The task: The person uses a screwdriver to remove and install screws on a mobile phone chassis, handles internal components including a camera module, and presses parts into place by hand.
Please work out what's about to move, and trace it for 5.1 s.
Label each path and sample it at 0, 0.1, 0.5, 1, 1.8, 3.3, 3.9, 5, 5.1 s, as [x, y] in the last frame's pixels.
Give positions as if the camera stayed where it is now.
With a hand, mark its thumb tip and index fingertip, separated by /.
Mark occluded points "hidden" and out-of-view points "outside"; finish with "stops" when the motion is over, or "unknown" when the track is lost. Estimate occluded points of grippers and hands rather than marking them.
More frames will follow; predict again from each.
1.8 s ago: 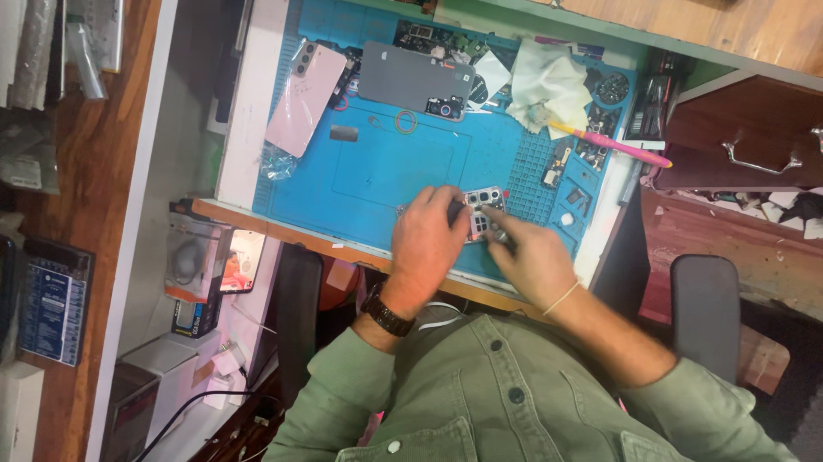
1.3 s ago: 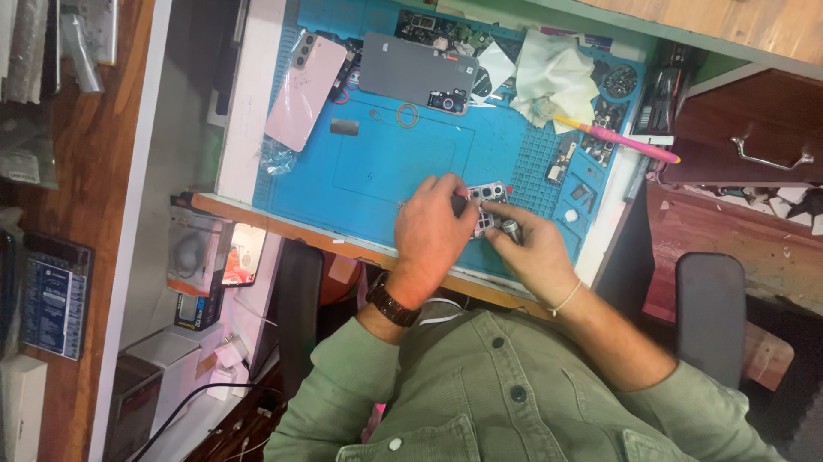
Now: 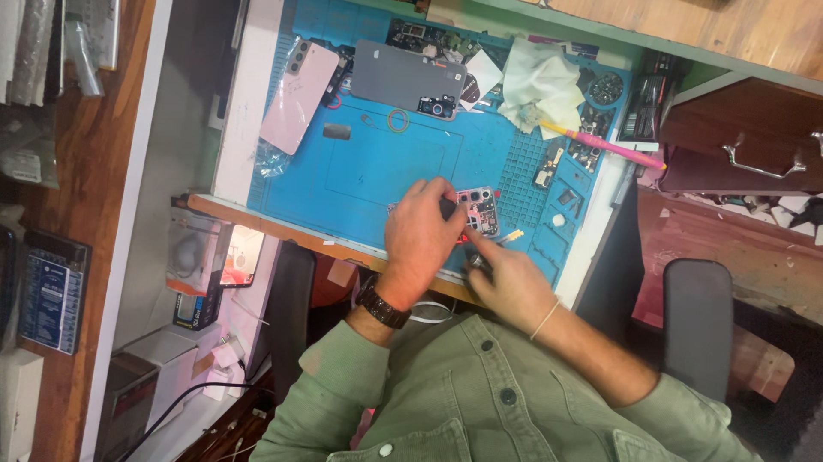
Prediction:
left hand: [464, 206]/[448, 198] [464, 206]/[448, 197] [464, 209]/[451, 197] [463, 203]/[454, 197] [464, 203]/[456, 198] [462, 201]/[455, 195] [459, 206]/[454, 197] [467, 215]/[466, 205] [469, 214]/[466, 205]

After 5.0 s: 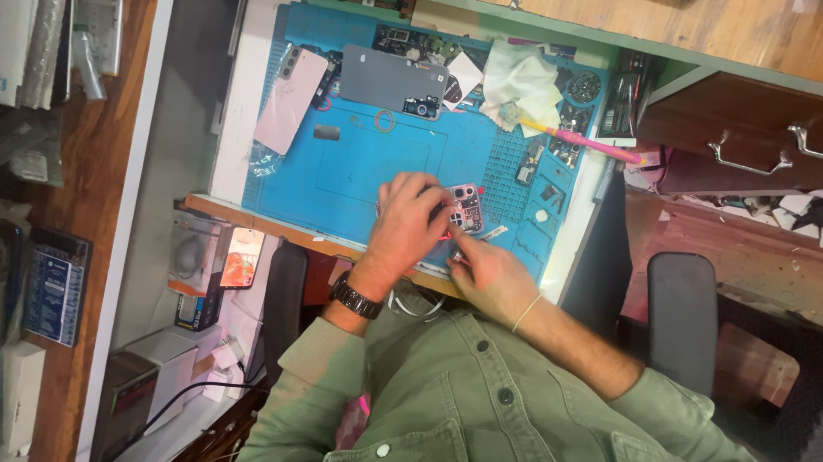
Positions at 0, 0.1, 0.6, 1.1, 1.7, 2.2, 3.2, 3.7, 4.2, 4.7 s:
gray metal precision screwdriver: [459, 258] [460, 258] [462, 259] [462, 260] [463, 261] [462, 262] [466, 256] [559, 194] [516, 169] [503, 180]
left hand: [450, 212]/[448, 203] [452, 212]/[448, 202] [448, 212]/[445, 204] [445, 212]/[445, 204] [439, 228]/[452, 203] [431, 235]/[450, 206] [445, 239]/[453, 206] [441, 236]/[458, 205] stops

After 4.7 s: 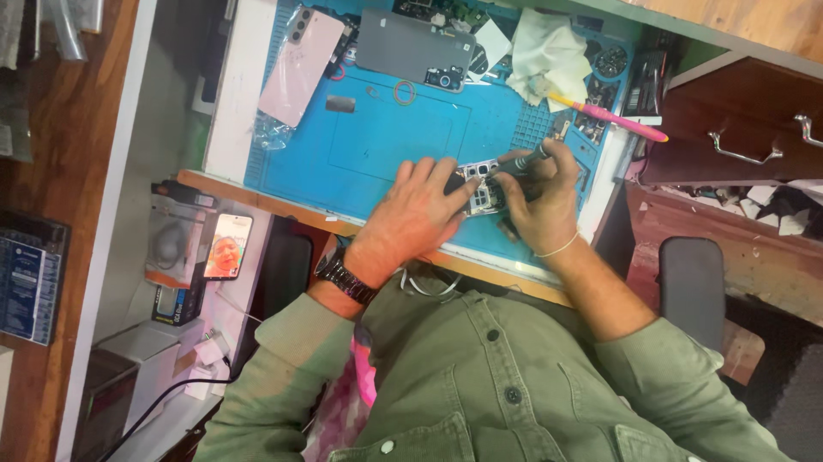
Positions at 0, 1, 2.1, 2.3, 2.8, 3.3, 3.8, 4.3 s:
gray metal precision screwdriver: [523, 162] [499, 177] [500, 171] [500, 168] [549, 157] [510, 182] stops
right hand: [504, 179]/[546, 143] [483, 188]/[509, 166] [510, 178]/[513, 153] [508, 179]/[522, 149] [543, 174]/[577, 120] [502, 197]/[506, 171] stops

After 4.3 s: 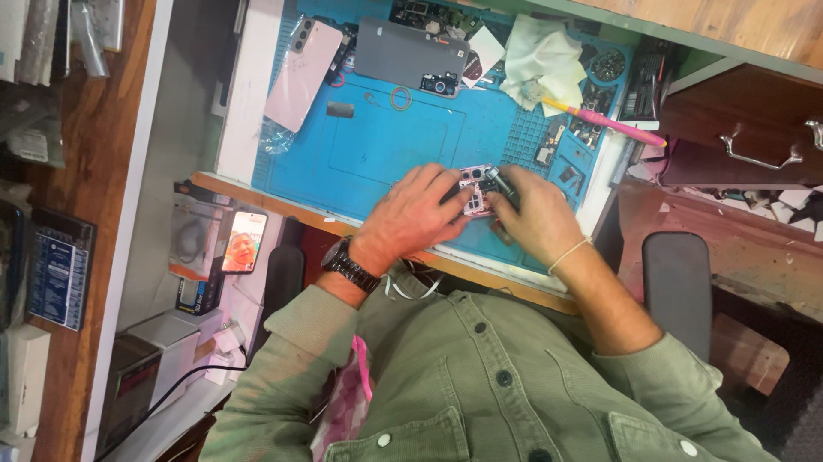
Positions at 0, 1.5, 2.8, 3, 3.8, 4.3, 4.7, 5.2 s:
gray metal precision screwdriver: [503, 186] [514, 156] [523, 156] [523, 153] [566, 149] [552, 154] [547, 155] [543, 155]
right hand: [491, 198]/[499, 175] [504, 170]/[520, 148] [505, 169]/[544, 131] [510, 162]/[551, 125] [540, 147]/[558, 139] [529, 157]/[543, 145] [525, 160]/[539, 143] [520, 163]/[534, 144]

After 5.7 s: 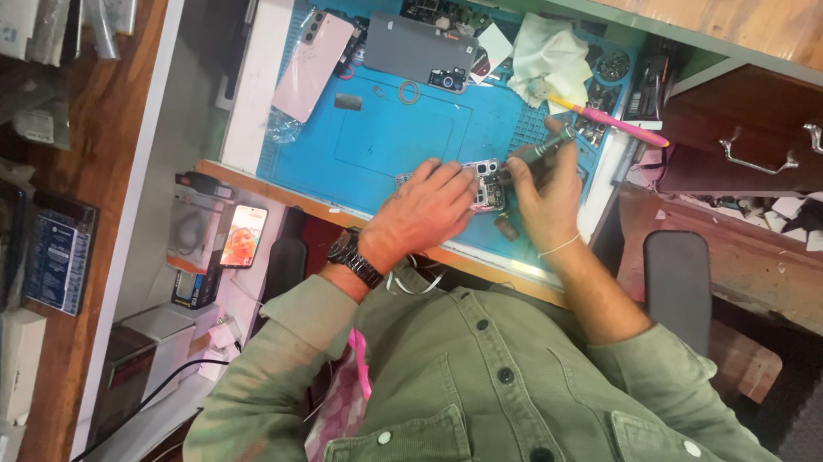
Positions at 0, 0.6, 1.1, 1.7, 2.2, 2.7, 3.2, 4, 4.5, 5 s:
gray metal precision screwdriver: [540, 150] [529, 156] [530, 159] [525, 162] [525, 167] [519, 169] [572, 216] [567, 220] [559, 210] [556, 166]
left hand: [468, 212]/[474, 186] [469, 211]/[476, 189] [467, 211]/[476, 188] [467, 208]/[478, 183] [468, 204]/[478, 183] [470, 208]/[477, 188] [479, 207]/[480, 181] [471, 199]/[479, 169] [469, 202]/[483, 172] [471, 207]/[480, 191]
right hand: [514, 162]/[548, 120] [502, 170]/[527, 150] [503, 170]/[526, 154] [497, 175]/[520, 156] [498, 178]/[522, 160] [496, 181]/[512, 160] [545, 222]/[566, 201] [539, 229]/[553, 208] [532, 218]/[575, 179] [534, 175]/[599, 140]

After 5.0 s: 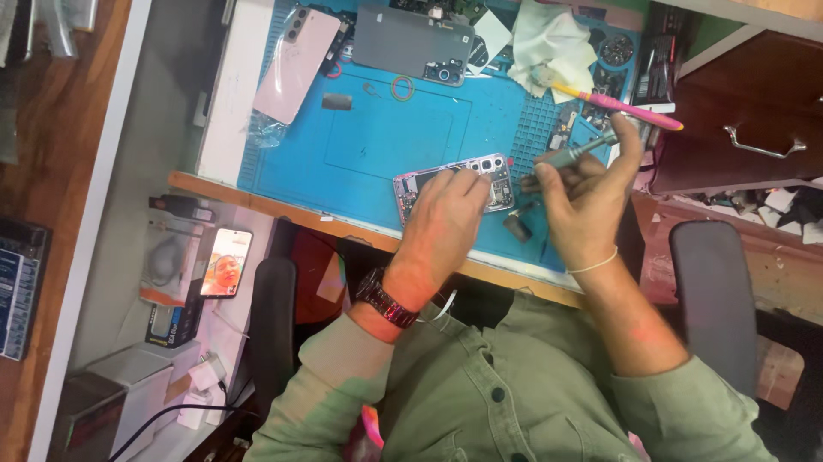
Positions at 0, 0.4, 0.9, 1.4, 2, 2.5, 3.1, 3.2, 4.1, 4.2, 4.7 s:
gray metal precision screwdriver: [568, 155] [559, 158] [556, 152] [530, 146] [539, 143] [538, 144] [538, 144] [538, 144] [498, 175] [497, 171] [503, 171]
left hand: [480, 204]/[489, 185] [476, 202]/[488, 184] [486, 203]/[487, 181] [475, 205]/[475, 199] stops
right hand: [545, 167]/[614, 123] [534, 173]/[599, 122] [532, 165]/[595, 112] [513, 163]/[563, 105] [519, 158]/[574, 111] [517, 163]/[569, 113] [516, 165]/[569, 116] [517, 165]/[569, 116] [507, 178]/[505, 161] [500, 177]/[514, 151] [500, 179]/[520, 151]

